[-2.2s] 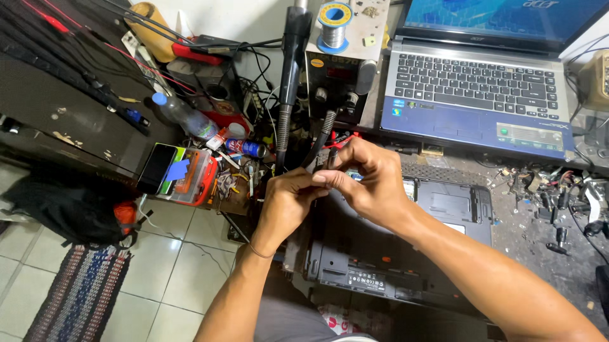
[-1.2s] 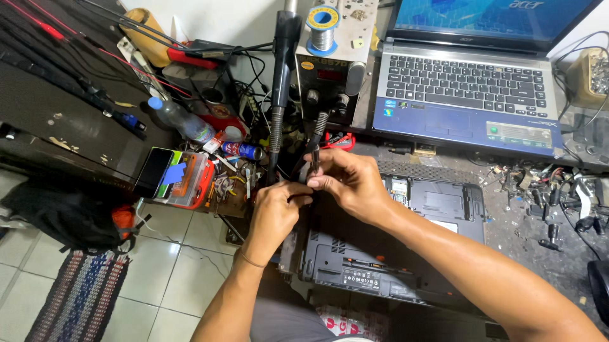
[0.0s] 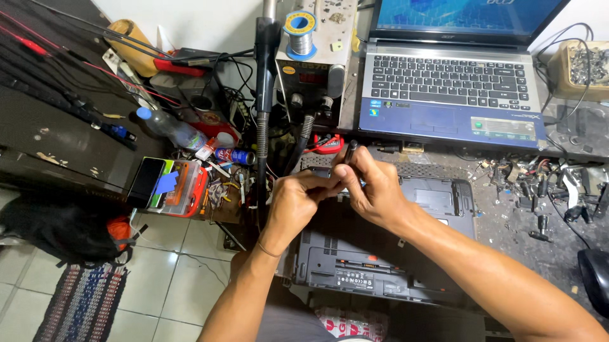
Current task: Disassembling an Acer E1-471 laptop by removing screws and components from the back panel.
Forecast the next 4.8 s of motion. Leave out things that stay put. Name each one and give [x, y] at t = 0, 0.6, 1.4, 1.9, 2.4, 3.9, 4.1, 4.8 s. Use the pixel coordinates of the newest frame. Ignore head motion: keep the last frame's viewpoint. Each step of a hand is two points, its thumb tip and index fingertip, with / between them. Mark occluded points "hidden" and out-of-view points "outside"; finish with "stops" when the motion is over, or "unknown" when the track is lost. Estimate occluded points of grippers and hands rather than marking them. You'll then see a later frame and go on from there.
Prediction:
black precision screwdriver: [346, 161] [342, 170] [334, 165] [334, 163] [332, 159] [551, 149] outside outside
left hand: [335, 187]/[341, 181] [329, 189]/[336, 190] [332, 187]/[339, 190] [331, 185]/[340, 185] [329, 187]/[337, 186] [427, 192]/[432, 194] [484, 209]/[504, 235] [462, 183]/[495, 188]
right hand: [343, 168]/[341, 171] [325, 179]/[341, 178] [321, 181]/[330, 175] [326, 178]/[321, 164] [328, 175]/[320, 169] [525, 165]/[536, 141] outside outside

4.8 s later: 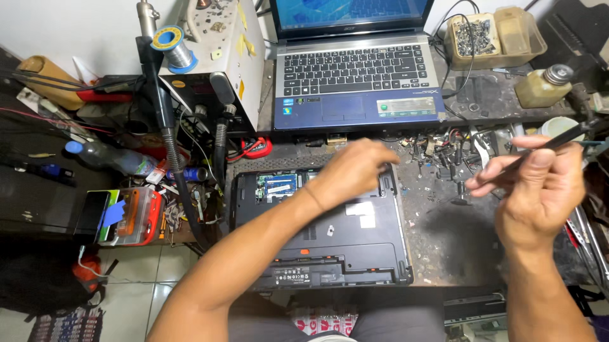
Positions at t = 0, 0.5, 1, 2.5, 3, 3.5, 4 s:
black precision screwdriver: [519, 163] [363, 168] [353, 164] [326, 163] [325, 160] [326, 160] [330, 161]
left hand: [372, 166]/[401, 165] [300, 181]/[308, 174] [337, 186]/[340, 182] [331, 194]/[326, 187] [328, 191]/[329, 191] [329, 190]/[324, 167] [297, 191]/[300, 183]
right hand: [542, 150]/[524, 144] [368, 160]/[361, 162] [341, 157]/[338, 159] [305, 176]/[317, 172] [314, 173]/[310, 160] [316, 173]/[312, 167] [323, 173]/[316, 150]

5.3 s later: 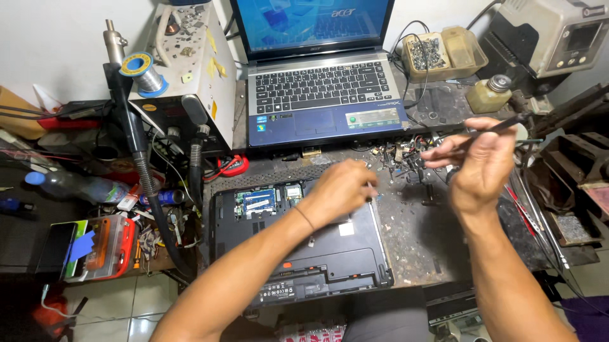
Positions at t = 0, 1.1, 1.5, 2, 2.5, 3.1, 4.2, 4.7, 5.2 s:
black precision screwdriver: [468, 142] [372, 133] [376, 131] [379, 130] [373, 130] [394, 130] [422, 166] [389, 158] [386, 159]
left hand: [379, 193]/[373, 195] [371, 161]/[376, 157] [376, 164]/[369, 157] [368, 176]/[362, 154] [345, 182]/[347, 169] [363, 182]/[361, 172] [342, 174]/[346, 169] [380, 191]/[384, 186] [377, 190]/[383, 189]
right hand: [487, 136]/[468, 126] [370, 131]/[363, 129] [364, 136]/[370, 123] [365, 143]/[363, 123] [367, 144]/[361, 129] [383, 143]/[387, 116] [434, 156]/[427, 152] [371, 160]/[385, 156] [387, 159]/[369, 152]

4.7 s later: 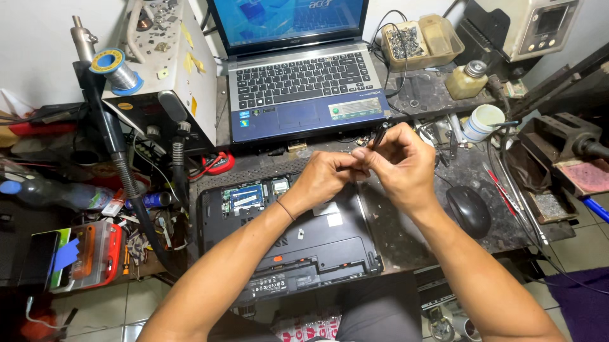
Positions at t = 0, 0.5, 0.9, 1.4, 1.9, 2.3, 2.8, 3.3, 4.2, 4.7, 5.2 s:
black precision screwdriver: [374, 144] [371, 146] [371, 148] [372, 148] [408, 137] [481, 162] [464, 228] [424, 241] [403, 249] [407, 248] [460, 232]
left hand: [367, 178]/[371, 173] [364, 178]/[371, 176] [380, 181]/[374, 166] [335, 188]/[339, 168] [365, 190]/[365, 186] [386, 185]/[390, 199] [397, 193]/[394, 194] [389, 227]/[393, 222] [399, 264]/[392, 256] [369, 265]/[375, 239] [381, 252]/[379, 250]
right hand: [356, 148]/[370, 142] [372, 145]/[354, 139] [353, 165]/[359, 156] [355, 163]/[358, 153] [394, 147]/[399, 121] [471, 160]/[477, 137] [492, 224]/[462, 208] [412, 239]/[408, 235] [388, 259]/[390, 251] [386, 261]/[386, 249] [427, 238]/[437, 216]

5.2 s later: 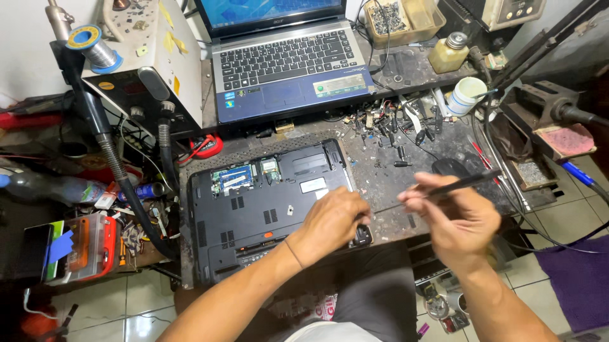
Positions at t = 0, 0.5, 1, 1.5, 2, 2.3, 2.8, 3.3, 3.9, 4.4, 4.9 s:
black precision screwdriver: [438, 192] [461, 204] [441, 212] [398, 226] [396, 223] [392, 220] [393, 220] [468, 210] [428, 236] [411, 234] [391, 243]
left hand: [367, 223]/[366, 221] [375, 165]/[376, 178] [378, 178]/[378, 176] [385, 239]/[390, 235] [388, 235]/[380, 230] [386, 241]/[380, 217] [361, 242]/[364, 226] [373, 192]/[369, 195] [378, 171]/[375, 168] [344, 197]/[341, 192] [351, 238]/[354, 233]
right hand: [407, 201]/[416, 178] [483, 196]/[468, 184] [455, 210]/[441, 202] [389, 229]/[398, 225] [379, 238]/[382, 211] [376, 227]/[376, 209] [382, 225]/[378, 202] [464, 212]/[486, 176] [432, 235]/[426, 228] [421, 233]/[417, 225] [384, 243]/[382, 243]

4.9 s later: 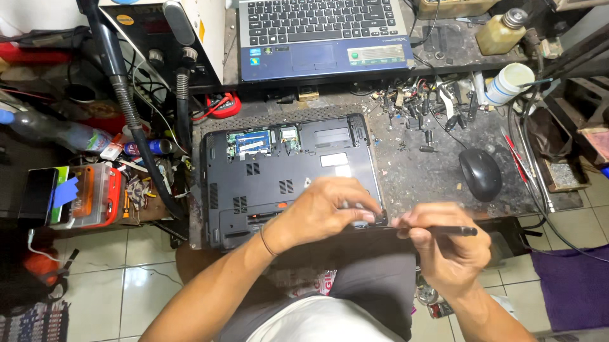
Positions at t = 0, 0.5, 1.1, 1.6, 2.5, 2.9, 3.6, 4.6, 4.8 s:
black precision screwdriver: [423, 229] [403, 222] [394, 218] [402, 212] [363, 206] [349, 197] [338, 200] [350, 200] [373, 194]
left hand: [375, 219]/[379, 215] [368, 228]/[381, 238] [375, 220]/[374, 193] [353, 228]/[359, 214] [336, 211]/[344, 213] [323, 206]/[337, 212] [323, 207]/[331, 204] [327, 222]/[324, 215] [332, 215]/[331, 215]
right hand: [416, 228]/[412, 228] [409, 227]/[385, 212] [387, 222]/[378, 208] [387, 219]/[390, 187] [355, 203]/[350, 202] [333, 197]/[333, 198] [330, 203]/[321, 187] [343, 207]/[333, 176] [357, 201]/[354, 174]

